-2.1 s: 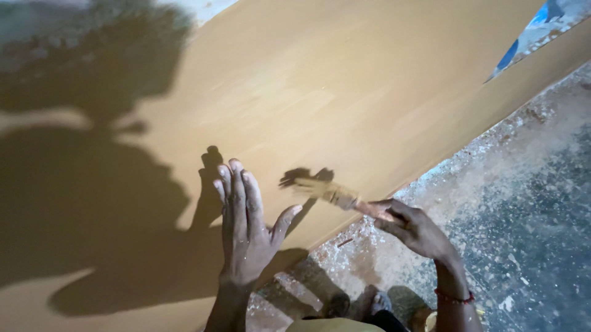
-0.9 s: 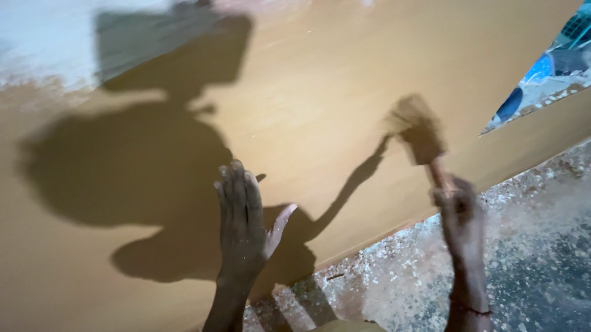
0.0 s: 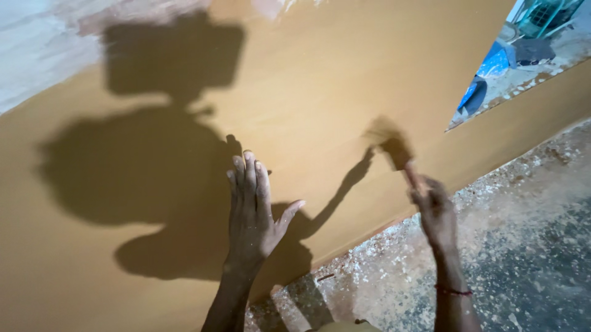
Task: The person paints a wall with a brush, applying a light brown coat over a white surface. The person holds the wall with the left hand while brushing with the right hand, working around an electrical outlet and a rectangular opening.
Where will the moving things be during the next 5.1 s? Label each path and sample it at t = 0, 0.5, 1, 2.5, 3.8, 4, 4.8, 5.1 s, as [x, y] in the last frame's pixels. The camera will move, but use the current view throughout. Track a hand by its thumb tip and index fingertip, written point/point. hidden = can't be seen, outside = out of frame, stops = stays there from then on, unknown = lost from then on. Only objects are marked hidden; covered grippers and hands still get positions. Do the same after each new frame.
paintbrush with orange handle: [402, 160] [379, 174] [461, 140] [447, 110] [397, 90] [541, 6] [342, 114] [502, 27]
left hand: [302, 204]/[259, 162] [330, 200]/[293, 157] [341, 200]/[308, 157] [353, 165]/[335, 120] [328, 155]/[307, 109] [312, 158]/[288, 110] [246, 155]/[228, 114] [204, 166]/[180, 128]
right hand: [413, 191]/[419, 181] [405, 204]/[401, 189] [461, 170]/[469, 162] [456, 145]/[465, 130] [463, 117]/[465, 95] [566, 44]/[564, 44] [408, 138]/[409, 117] [515, 83]/[532, 73]

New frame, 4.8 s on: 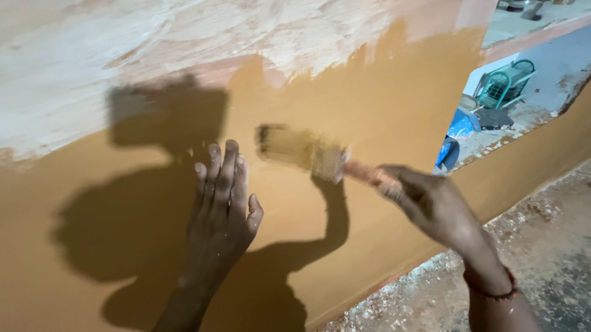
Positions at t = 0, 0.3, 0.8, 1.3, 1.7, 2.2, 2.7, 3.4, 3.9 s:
paintbrush with orange handle: [331, 163] [454, 100] [265, 194] [420, 139] [264, 212] [380, 177] [304, 214] [249, 242] [346, 177]
left hand: [248, 195]/[237, 158] [210, 204]/[196, 168] [175, 222]/[166, 189] [144, 203]/[133, 165] [120, 207]/[109, 175] [130, 207]/[122, 170] [121, 227]/[99, 184] [103, 239]/[84, 195] [58, 243]/[34, 194]
right hand: [389, 184]/[388, 166] [471, 141]/[482, 134] [320, 229]/[323, 207] [421, 180]/[435, 173] [307, 248]/[310, 226] [382, 216]/[390, 214] [345, 255]/[347, 239] [290, 279]/[294, 257] [354, 221]/[372, 215]

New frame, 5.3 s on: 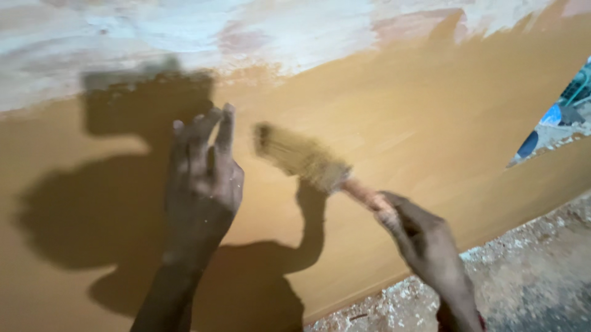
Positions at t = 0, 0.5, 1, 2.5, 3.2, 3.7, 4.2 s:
paintbrush with orange handle: [332, 176] [422, 137] [394, 153] [279, 207] [351, 155] [265, 168] [236, 172]
left hand: [229, 156]/[225, 109] [208, 178]/[217, 129] [182, 184]/[180, 140] [152, 217]/[143, 164] [88, 220]/[56, 166] [27, 222]/outside [19, 222]/outside
right hand: [390, 213]/[393, 194] [432, 184]/[445, 176] [418, 200]/[429, 186] [330, 244]/[333, 221] [366, 200]/[377, 192] [297, 224]/[311, 205] [266, 231]/[277, 213]

